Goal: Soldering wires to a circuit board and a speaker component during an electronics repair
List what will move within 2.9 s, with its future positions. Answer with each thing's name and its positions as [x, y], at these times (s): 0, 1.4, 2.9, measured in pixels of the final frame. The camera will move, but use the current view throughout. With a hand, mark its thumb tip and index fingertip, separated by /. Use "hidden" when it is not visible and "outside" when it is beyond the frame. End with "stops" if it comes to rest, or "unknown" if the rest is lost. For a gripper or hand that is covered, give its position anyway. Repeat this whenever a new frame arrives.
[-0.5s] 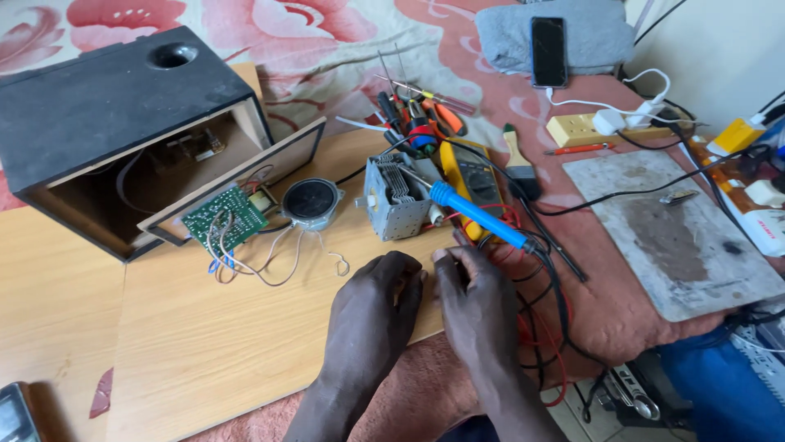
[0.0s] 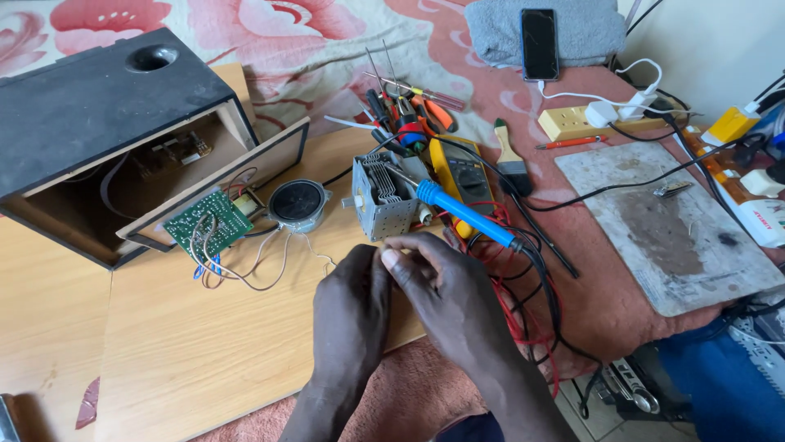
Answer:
yellow digital multimeter: [465, 178] [461, 178] [506, 199]
left hand: [386, 252]/[389, 274] [349, 235]/[377, 265] [356, 247]/[377, 270]
right hand: [389, 254]/[382, 245] [462, 199]/[474, 205] [531, 200]/[532, 224]

